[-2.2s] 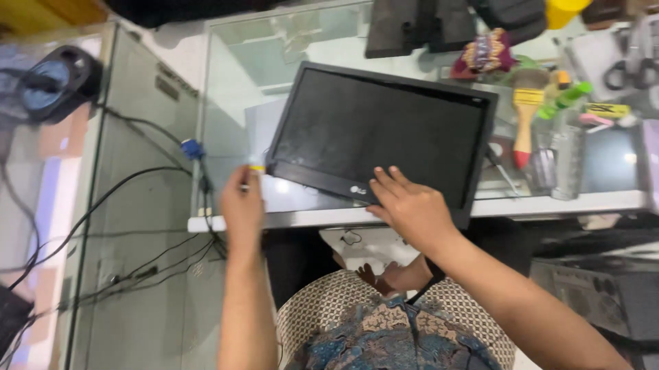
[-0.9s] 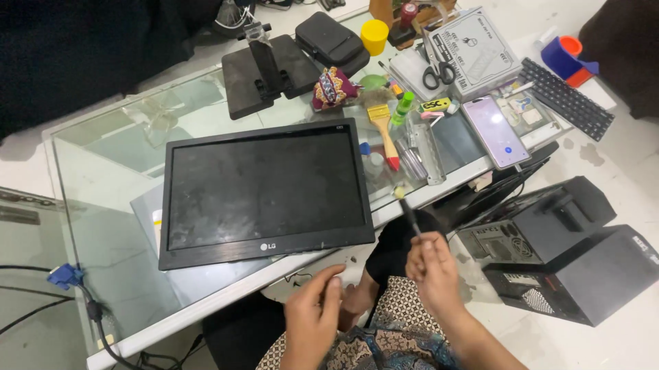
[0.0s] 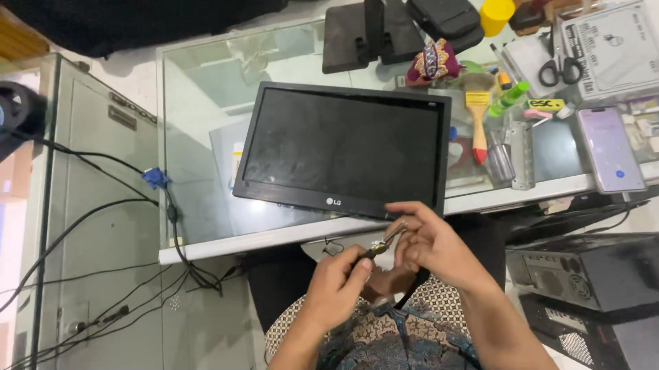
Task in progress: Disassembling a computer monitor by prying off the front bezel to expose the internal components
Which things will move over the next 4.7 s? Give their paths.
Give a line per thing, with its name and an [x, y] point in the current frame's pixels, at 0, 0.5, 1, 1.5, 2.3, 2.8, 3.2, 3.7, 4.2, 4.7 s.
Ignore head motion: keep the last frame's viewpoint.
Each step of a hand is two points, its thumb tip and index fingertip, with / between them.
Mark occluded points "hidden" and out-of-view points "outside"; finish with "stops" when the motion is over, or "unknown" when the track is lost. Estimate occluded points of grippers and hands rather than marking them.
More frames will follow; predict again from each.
black LG monitor: [343, 150] [343, 150] [343, 150] [343, 150] [343, 150] [343, 150] [343, 150] [343, 150] [345, 147] [332, 140]
flat screwdriver shaft with black grip: [371, 254] [364, 269] [336, 265] [336, 266] [309, 245] [348, 257] [354, 295] [343, 245] [318, 257] [324, 231]
translucent gray screwdriver handle: [500, 162] [500, 162] [500, 162] [463, 193] [396, 250] [399, 255] [374, 298] [366, 271] [315, 282] hidden
small magnet covered with screws: [380, 246] [413, 249] hidden hidden [452, 158] [452, 158] [452, 158] [452, 158] hidden hidden
left hand: [365, 261]/[362, 274] [344, 290]/[331, 293] [326, 281]/[324, 281] [331, 282]/[329, 274] [314, 264]/[324, 256] [327, 270]/[332, 254] [355, 303]/[343, 298] [354, 277]/[324, 240] [325, 274]/[325, 264] [323, 253]/[323, 235]
right hand: [410, 249]/[389, 212] [393, 258]/[403, 257] [495, 181]/[483, 172] [478, 157]/[485, 137] [408, 266]/[401, 251] [405, 270]/[398, 248] [389, 300]/[373, 294] [376, 283]/[366, 276] [374, 222]/[374, 197] [377, 193]/[376, 170]

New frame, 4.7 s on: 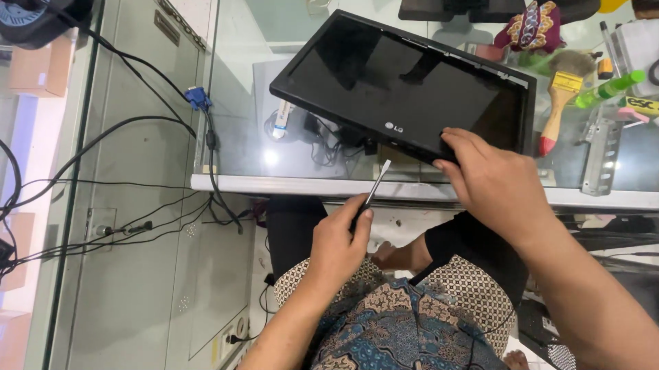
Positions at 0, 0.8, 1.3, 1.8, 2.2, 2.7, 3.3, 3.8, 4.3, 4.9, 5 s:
black LG monitor: [407, 92] [408, 92] [417, 111] [420, 109] [419, 109] [417, 112] [413, 112] [415, 113] [416, 114] [424, 112] [425, 113]
flat screwdriver shaft with black grip: [373, 190] [358, 172] [359, 190] [358, 193] [360, 188] [361, 193] [361, 192] [368, 196] [368, 193] [253, 82] [250, 69]
left hand: [367, 211]/[368, 194] [356, 194]/[355, 175] [355, 214]/[355, 190] [351, 213]/[353, 194] [350, 217]/[352, 193] [356, 214]/[358, 195] [356, 213]/[358, 193] [368, 218]/[368, 194] [367, 217]/[365, 194] [254, 110]/[245, 93] [255, 96]/[243, 79]
right hand: [442, 162]/[448, 136] [434, 166]/[441, 140] [416, 190]/[424, 165] [416, 197]/[424, 173] [417, 198]/[425, 173] [396, 190]/[402, 155] [391, 182]/[399, 160] [389, 182]/[399, 159] [388, 182]/[397, 160] [392, 183]/[400, 160] [395, 183]/[401, 160]

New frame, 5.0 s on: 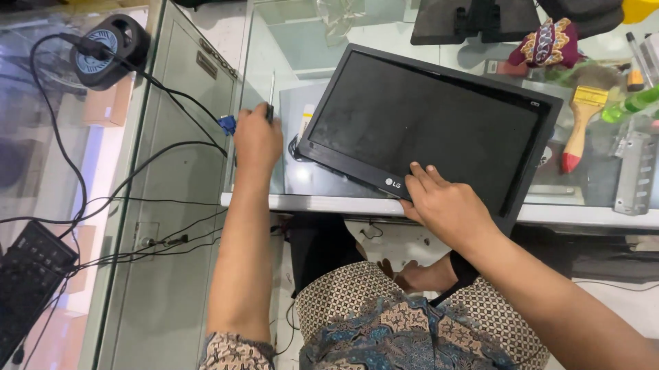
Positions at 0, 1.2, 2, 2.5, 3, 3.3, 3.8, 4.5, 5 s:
white pry tool with yellow band: [306, 121] [293, 98] [381, 202] [379, 199] [378, 207] [380, 210] [380, 203] [384, 198] [391, 201]
left hand: [275, 124]/[266, 109] [296, 109]/[301, 109] [378, 199]/[389, 202] [376, 198]/[388, 200] [377, 203]/[387, 208] [378, 204]/[389, 208] [383, 198]/[392, 204] [384, 199]/[393, 206] [392, 203]/[402, 206]

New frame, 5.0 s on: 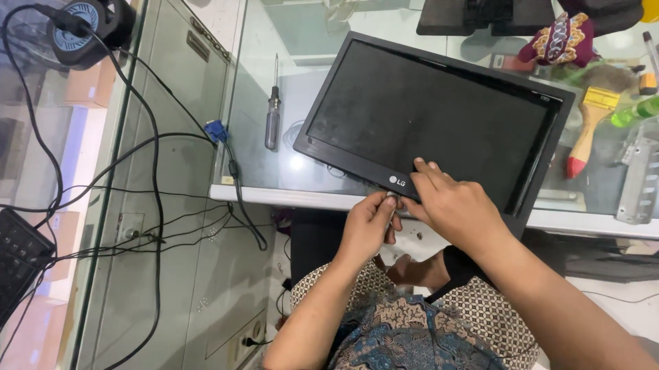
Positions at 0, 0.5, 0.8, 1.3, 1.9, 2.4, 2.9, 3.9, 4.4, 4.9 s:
black LG monitor: [435, 132] [432, 132] [432, 128] [435, 126] [433, 131] [432, 131] [428, 133] [406, 155] [391, 156] [396, 147]
white pry tool with yellow band: [391, 200] [389, 213] [394, 201] hidden hidden hidden [379, 244] [325, 176] [315, 161] [306, 146]
left hand: [393, 202]/[402, 205] [392, 211]/[406, 206] [392, 202]/[404, 204] [404, 204]/[400, 221] [398, 200]/[398, 214] [400, 202]/[402, 216] [388, 226]/[394, 240] [328, 181]/[324, 163] [280, 211]/[266, 196] [311, 205]/[294, 183]
right hand: [406, 201]/[416, 179] [407, 202]/[416, 179] [407, 201]/[415, 177] [408, 201]/[415, 177] [410, 201]/[417, 178] [409, 202]/[418, 179] [414, 206]/[421, 179] [492, 197]/[507, 193] [469, 242]/[458, 236] [524, 154]/[527, 142]

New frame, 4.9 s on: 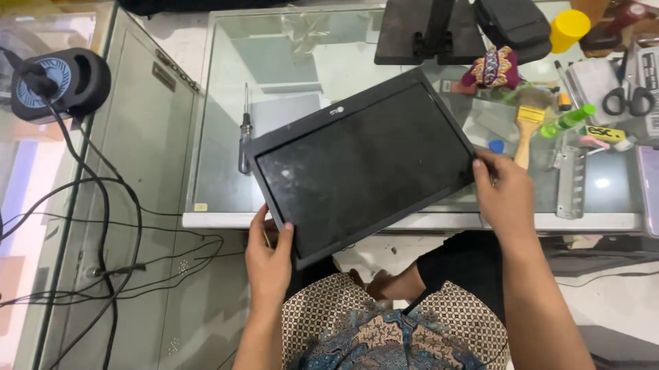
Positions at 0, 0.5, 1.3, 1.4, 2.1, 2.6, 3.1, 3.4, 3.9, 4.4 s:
black LG monitor: [366, 166] [378, 138] [378, 140] [378, 138] [367, 139] [371, 143] stops
white pry tool with yellow band: [280, 170] [271, 157] [308, 243] [326, 246] [368, 223] [385, 221] [404, 218] [404, 221] [416, 218] [434, 220]
small magnet covered with screws: [493, 188] [494, 199] [513, 185] stops
left hand: [289, 227]/[270, 206] [285, 162]/[271, 143] [326, 233]/[319, 236] [337, 237]/[335, 244] [367, 225]/[371, 221] [383, 219]/[394, 220] [403, 218]/[414, 226] [403, 215]/[413, 224] [415, 221]/[425, 227] [433, 220]/[442, 227]
right hand: [476, 168]/[477, 157] [488, 205]/[495, 181] [403, 210]/[404, 190] [404, 204]/[405, 190] [397, 208]/[401, 195] [443, 214]/[436, 196] [459, 219]/[469, 194] [458, 217]/[465, 195] [457, 214]/[460, 204] [457, 214]/[460, 207]

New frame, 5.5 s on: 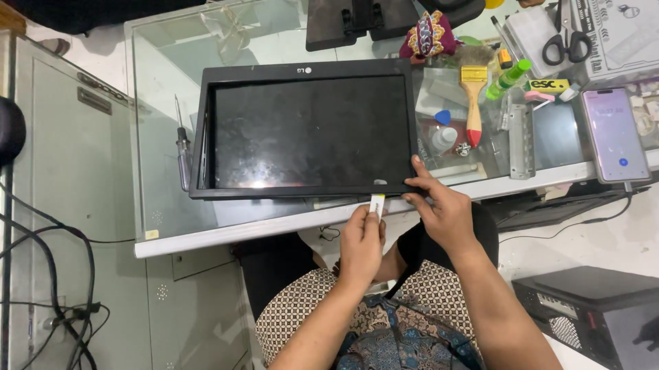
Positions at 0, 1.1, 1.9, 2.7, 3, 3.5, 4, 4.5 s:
white pry tool with yellow band: [377, 206] [402, 194] [401, 197] [263, 205] [248, 193] [158, 133] [423, 97] [477, 91]
flat screwdriver shaft with black grip: [180, 123] [180, 123] [180, 123] [180, 123] [180, 123] [146, 135] [283, 111] [448, 82]
left hand: [374, 211]/[388, 213] [399, 197]/[414, 206] [399, 195]/[411, 201] [262, 211]/[253, 192] [239, 201]/[248, 192] [155, 154]/[159, 155] [411, 111]/[412, 118] [473, 109]/[462, 112]
right hand: [407, 192]/[407, 183] [421, 192]/[412, 175] [415, 192]/[422, 156] [324, 253]/[330, 243] [316, 261]/[308, 245] [332, 244]/[323, 228] [333, 240]/[331, 236] [336, 229]/[339, 230]

